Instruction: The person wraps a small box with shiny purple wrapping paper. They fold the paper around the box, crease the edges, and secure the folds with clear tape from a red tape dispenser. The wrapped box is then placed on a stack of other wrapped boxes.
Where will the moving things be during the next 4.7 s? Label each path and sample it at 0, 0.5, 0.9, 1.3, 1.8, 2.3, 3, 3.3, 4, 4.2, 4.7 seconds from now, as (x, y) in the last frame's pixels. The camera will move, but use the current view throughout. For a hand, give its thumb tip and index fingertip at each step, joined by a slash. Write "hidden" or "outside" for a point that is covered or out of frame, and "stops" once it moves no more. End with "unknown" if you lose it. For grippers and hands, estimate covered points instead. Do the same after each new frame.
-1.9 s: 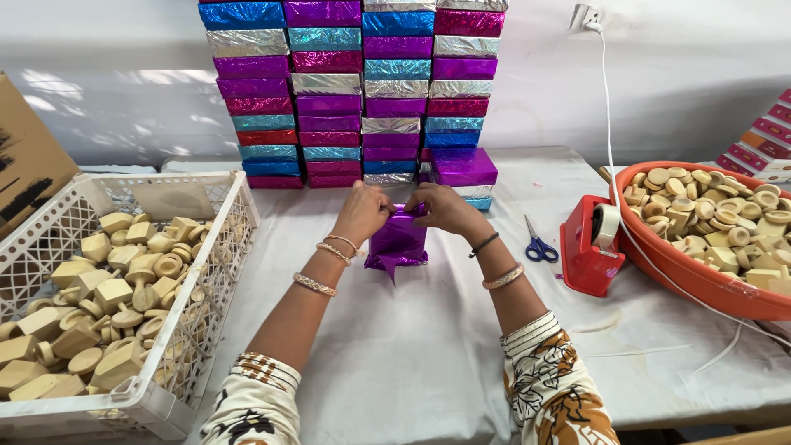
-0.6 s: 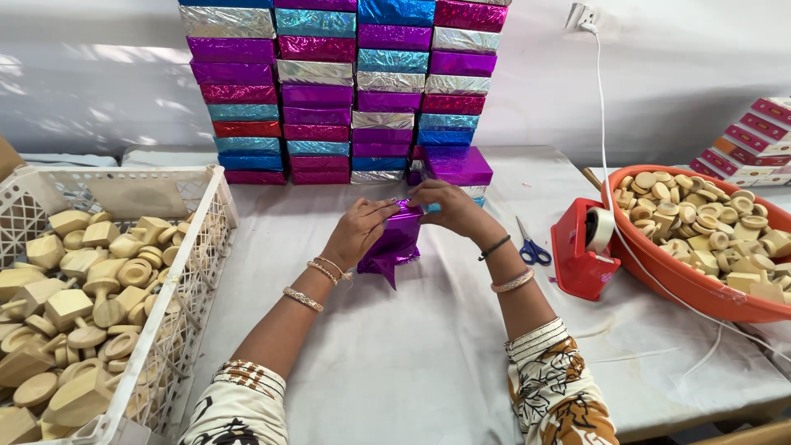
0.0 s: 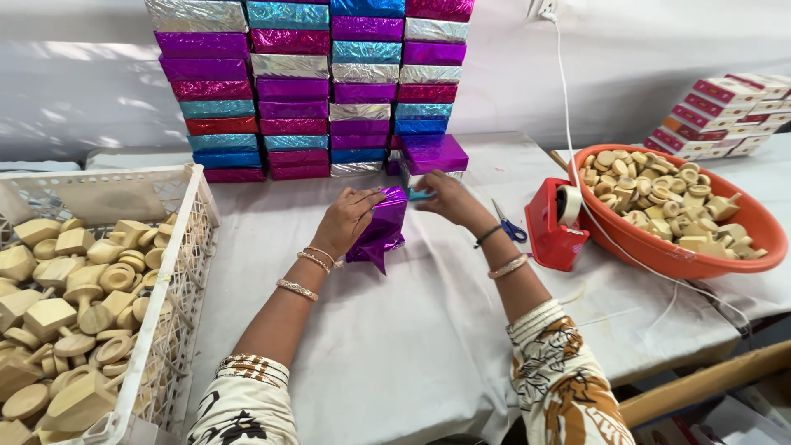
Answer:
piece of clear tape: hidden hidden hidden hidden (575, 229) (579, 233) (430, 191) (397, 188) (391, 194) hidden hidden
right hand: (413, 208)/(415, 190) (592, 205)/(601, 205) (582, 220)/(588, 231) (584, 216)/(580, 218) (585, 228)/(584, 230) (579, 233)/(580, 236) (432, 191)/(437, 192) (399, 186)/(401, 187) (394, 194)/(404, 181) stops

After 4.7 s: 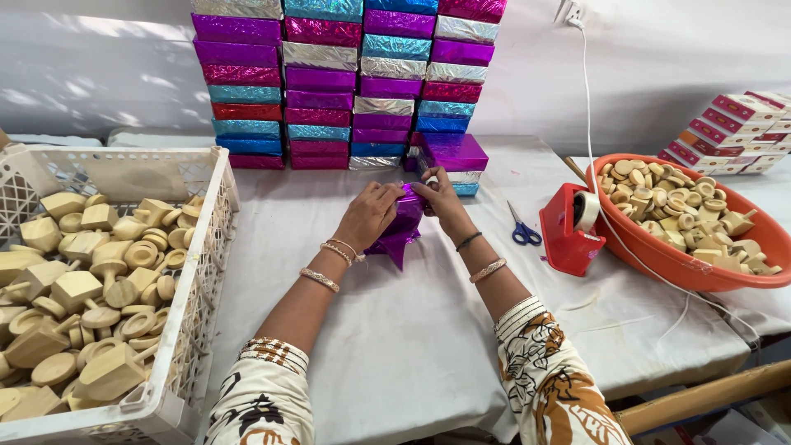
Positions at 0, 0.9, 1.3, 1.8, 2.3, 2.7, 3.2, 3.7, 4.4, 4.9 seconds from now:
piece of clear tape: hidden hidden hidden hidden hidden (593, 235) (591, 239) (567, 263) (405, 180) (392, 189)
left hand: (396, 205)/(402, 192) (393, 204)/(392, 188) (393, 205)/(390, 192) stops
right hand: (413, 184)/(423, 179) (585, 214)/(595, 212) (609, 236)/(614, 245) (596, 227)/(594, 232) (600, 224)/(601, 227) (600, 229)/(600, 232) (596, 242)/(596, 245) (578, 254)/(579, 256) (408, 177)/(411, 177) (396, 185)/(401, 183)

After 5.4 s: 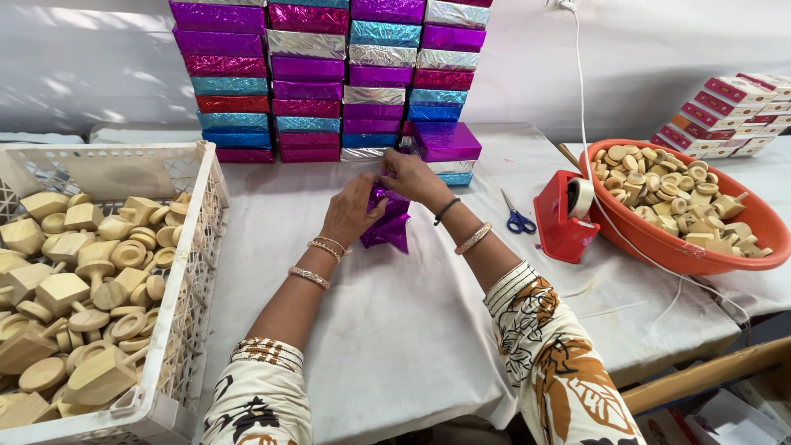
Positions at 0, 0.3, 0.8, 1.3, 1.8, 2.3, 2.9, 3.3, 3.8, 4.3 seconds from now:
small box in shiny purple wrapping paper: (388, 216) (389, 213) (383, 202) (358, 167) (384, 175) (380, 209) stops
left hand: (386, 198)/(375, 176) (386, 200)/(378, 176) (373, 192)/(367, 174) (320, 177)/(310, 173) (364, 200)/(327, 167) (373, 203)/(362, 181) (369, 197)/(363, 185) stops
right hand: (381, 178)/(387, 168) (384, 180)/(392, 164) (415, 158)/(421, 159) (382, 223)/(382, 196) (407, 190)/(407, 176) (400, 213)/(391, 181) (400, 203)/(394, 178) (418, 191)/(411, 176) (406, 179)/(414, 164) (399, 186)/(408, 152)

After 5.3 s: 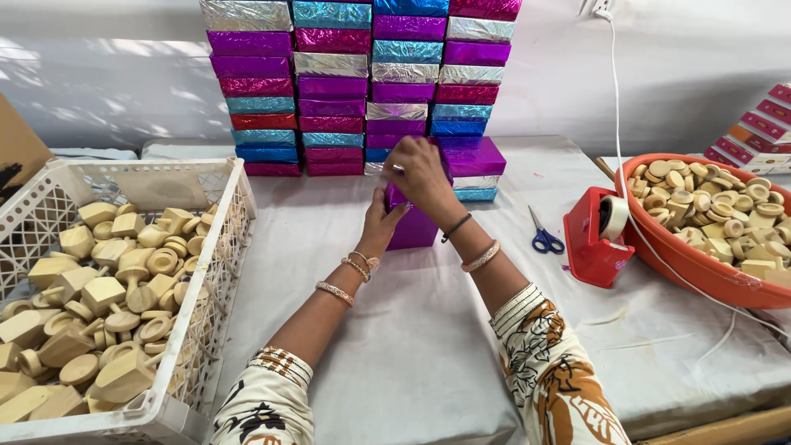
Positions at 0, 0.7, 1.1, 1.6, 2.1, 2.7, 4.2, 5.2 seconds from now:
left hand: (407, 204)/(400, 190) (402, 202)/(398, 193) (400, 195)/(395, 194) (398, 193)/(395, 185) (401, 194)/(399, 189) (403, 194)/(399, 188) (404, 194)/(399, 190) (402, 196)/(389, 178)
right hand: (384, 180)/(389, 173) (421, 213)/(418, 199) (419, 215)/(417, 197) (417, 213)/(418, 196) (421, 176)/(425, 172) (416, 173)/(414, 168) (424, 175)/(421, 167) (421, 185)/(420, 180)

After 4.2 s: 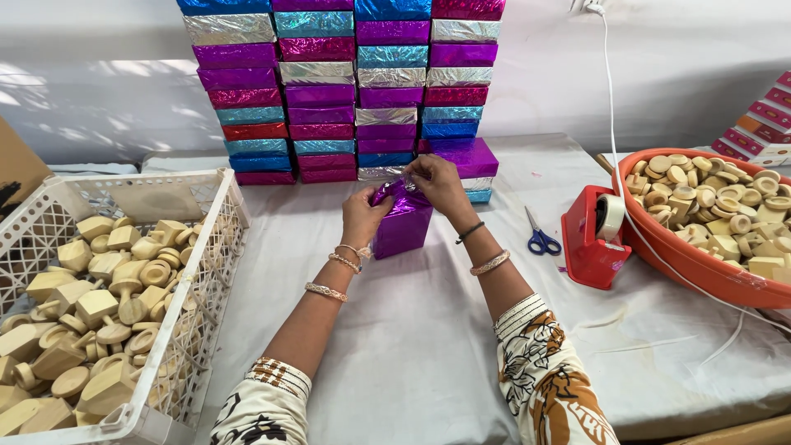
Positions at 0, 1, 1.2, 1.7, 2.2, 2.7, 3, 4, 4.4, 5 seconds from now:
left hand: (392, 197)/(388, 194) (390, 199)/(376, 182) (390, 200)/(376, 183) (394, 202)/(392, 174) (393, 202)/(392, 181) (392, 206)/(401, 197) (394, 202)/(394, 178) (394, 193)/(380, 166) (399, 190)/(390, 180) (405, 191)/(394, 178)
right hand: (411, 178)/(408, 170) (405, 188)/(404, 183) (408, 192)/(406, 185) (408, 178)/(403, 162) (406, 178)/(404, 162) (408, 175)/(408, 162) (415, 159)/(413, 152) (415, 192)/(419, 160) stops

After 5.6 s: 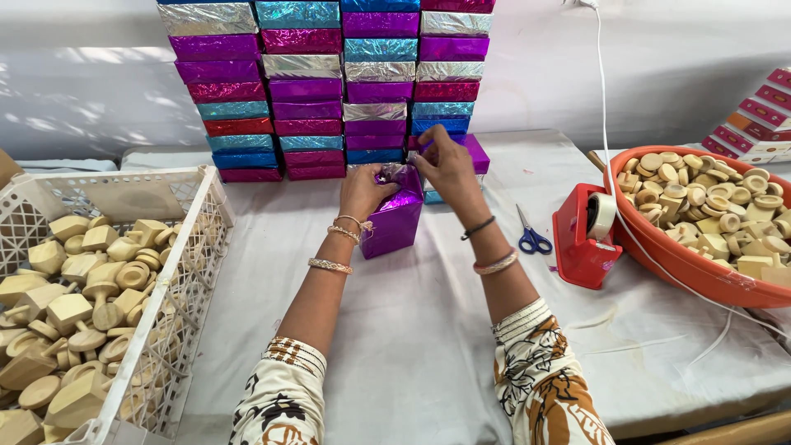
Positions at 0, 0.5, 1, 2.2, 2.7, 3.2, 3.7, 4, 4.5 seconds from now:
left hand: (398, 186)/(391, 175) (395, 182)/(387, 174) (393, 180)/(385, 170) (384, 176)/(381, 167) (382, 171)/(383, 163) (376, 166)/(388, 160) (364, 195)/(343, 175) (359, 172)/(359, 156) (353, 170)/(355, 169)
right hand: (414, 156)/(423, 140) (413, 190)/(418, 166) (412, 185)/(410, 164) (399, 194)/(393, 179) (398, 187)/(395, 179) (395, 195)/(384, 189) (396, 195)/(379, 191) (397, 196)/(367, 190) (394, 191)/(366, 190)

